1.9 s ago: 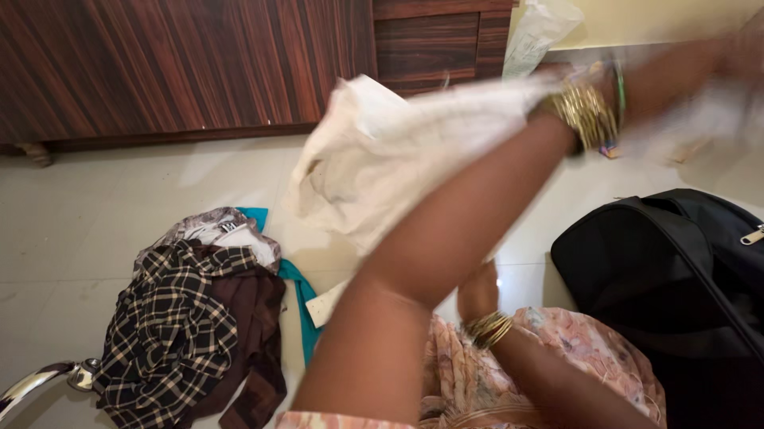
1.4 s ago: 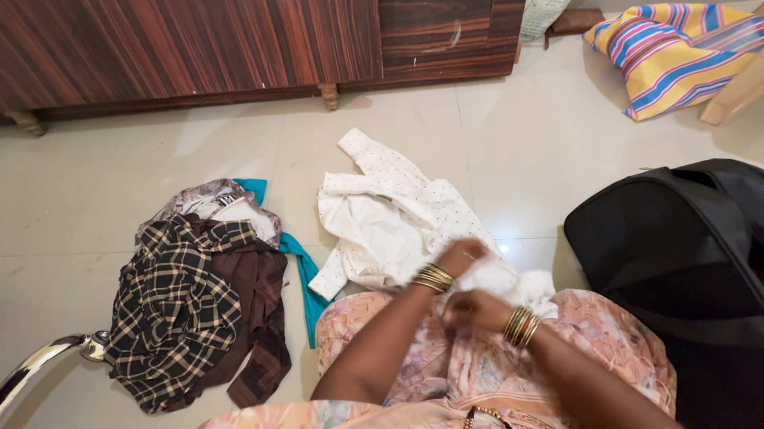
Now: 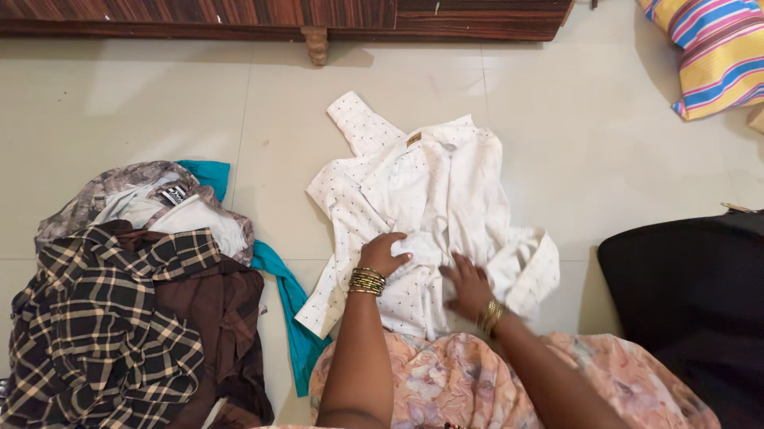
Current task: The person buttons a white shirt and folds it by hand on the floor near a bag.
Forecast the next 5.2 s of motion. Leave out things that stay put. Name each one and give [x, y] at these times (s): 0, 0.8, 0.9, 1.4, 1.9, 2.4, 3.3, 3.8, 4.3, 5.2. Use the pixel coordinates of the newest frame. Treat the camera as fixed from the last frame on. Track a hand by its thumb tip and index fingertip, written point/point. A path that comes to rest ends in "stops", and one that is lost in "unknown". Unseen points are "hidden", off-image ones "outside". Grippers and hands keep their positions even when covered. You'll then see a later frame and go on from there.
white patterned button-up shirt: [426, 232] [425, 236] [423, 237] [423, 237] [424, 233] [425, 241] [435, 259] stops
left hand: [410, 254]/[403, 234] [401, 235]/[394, 238] [409, 252]/[404, 250] [411, 237]/[405, 233] [422, 231]/[417, 230] [424, 226]/[427, 224] [445, 249]/[445, 245] [443, 248]/[445, 243] [444, 250]/[445, 245] [442, 253]/[444, 249]
right hand: [446, 294]/[444, 260] [492, 212]/[492, 209] [452, 248]/[446, 245] [448, 230]/[447, 223] [433, 229]/[431, 224] [441, 232]/[440, 223] [452, 246]/[456, 245] [458, 246]/[462, 241] [453, 251]/[458, 248] [453, 257]/[452, 254]

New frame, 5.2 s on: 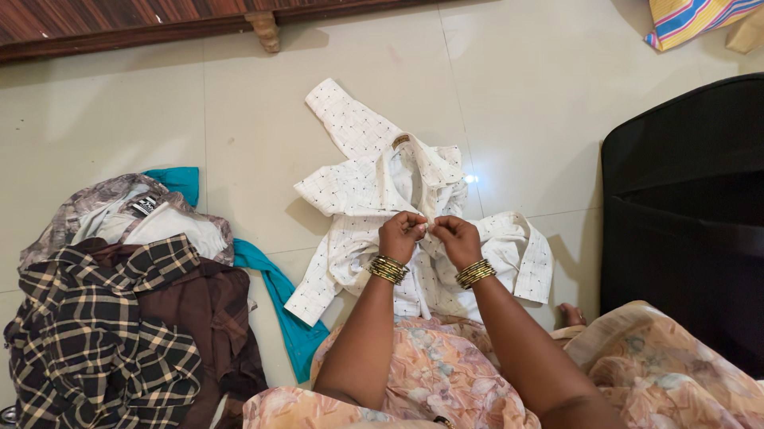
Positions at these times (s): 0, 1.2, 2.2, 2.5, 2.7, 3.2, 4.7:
white patterned button-up shirt: [415, 229] [417, 230] [416, 229] [418, 230] [414, 233] [410, 240] [437, 207]
left hand: [422, 226]/[423, 221] [420, 225]/[410, 209] [426, 225]/[416, 211] [424, 230]/[421, 215] [340, 197]/[329, 192] [319, 192]/[311, 187] [425, 147]/[397, 105]
right hand: [433, 228]/[433, 225] [426, 234]/[432, 230] [432, 235]/[432, 237] [440, 229]/[438, 233] [480, 183]/[479, 180] [494, 184]/[496, 172] [516, 140]/[539, 87]

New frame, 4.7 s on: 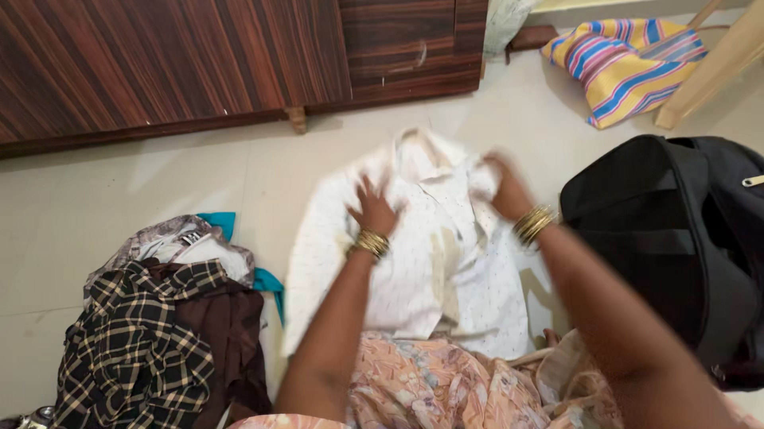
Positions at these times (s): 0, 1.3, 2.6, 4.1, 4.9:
left hand: [406, 205]/[384, 175] [402, 321]/[423, 283] [421, 251]/[420, 247] [430, 242]/[429, 240] [428, 243]/[427, 241]
right hand: [472, 197]/[484, 160] [508, 289]/[497, 276] [428, 250]/[434, 248] [438, 241]/[436, 243] [439, 248]/[437, 248]

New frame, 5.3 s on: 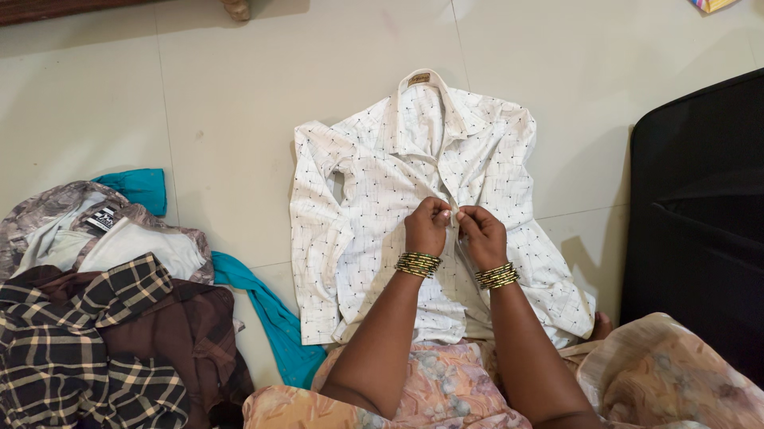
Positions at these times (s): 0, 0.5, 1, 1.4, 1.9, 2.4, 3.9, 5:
white patterned button-up shirt: [432, 217] [432, 219] [432, 219] [431, 217] [437, 212] [443, 205] [430, 204] [432, 204]
left hand: [447, 212]/[446, 209] [447, 214]/[446, 210] [451, 212]/[443, 212] [444, 212]/[438, 210] [420, 203]/[404, 188] [439, 249]/[433, 195] [455, 222]/[451, 218] [460, 223]/[458, 219]
right hand: [460, 215]/[457, 214] [463, 215]/[457, 214] [451, 223]/[457, 217] [452, 223]/[455, 220] [491, 208]/[499, 187] [467, 218]/[478, 189] [475, 219]/[476, 215] [474, 222]/[486, 207]

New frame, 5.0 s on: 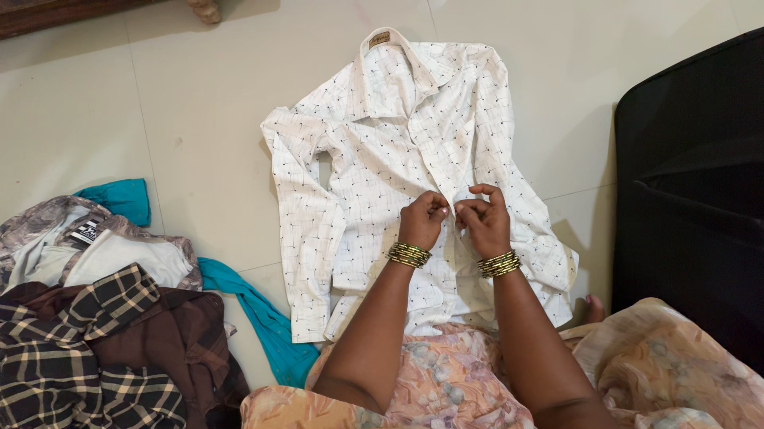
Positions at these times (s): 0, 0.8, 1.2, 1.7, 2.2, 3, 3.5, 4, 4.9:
white patterned button-up shirt: [418, 191] [416, 189] [424, 178] [418, 176] [417, 179] [418, 179] [416, 176] [415, 175] [421, 160]
left hand: [446, 209]/[444, 205] [441, 203]/[433, 205] [416, 193]/[404, 174] [455, 231]/[453, 224] [458, 231]/[455, 228] [463, 226]/[463, 222] [462, 221]/[454, 219] [456, 221]/[447, 213] [465, 231]/[465, 224]
right hand: [460, 208]/[472, 191] [454, 207]/[471, 189] [472, 184]/[474, 159] [469, 223]/[479, 212] [481, 217]/[485, 216] [477, 222]/[472, 226] [460, 228]/[464, 227] [465, 224]/[464, 223] [475, 234]/[489, 219]

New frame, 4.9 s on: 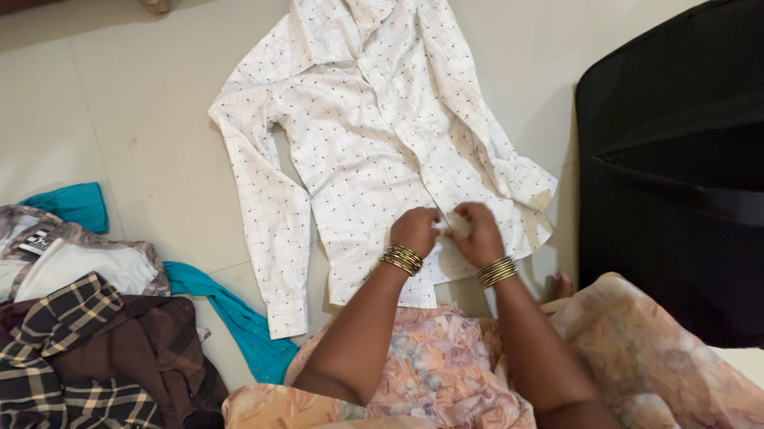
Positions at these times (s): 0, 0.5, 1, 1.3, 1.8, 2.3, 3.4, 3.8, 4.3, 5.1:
right hand: [447, 228]/[459, 212] [451, 241]/[458, 224] [465, 222]/[462, 221] [451, 226]/[452, 224] [454, 225]/[451, 223] [452, 227]/[452, 224] [438, 228]/[443, 223] [438, 229]/[446, 220] [455, 222]/[451, 219] [460, 219]/[456, 221]

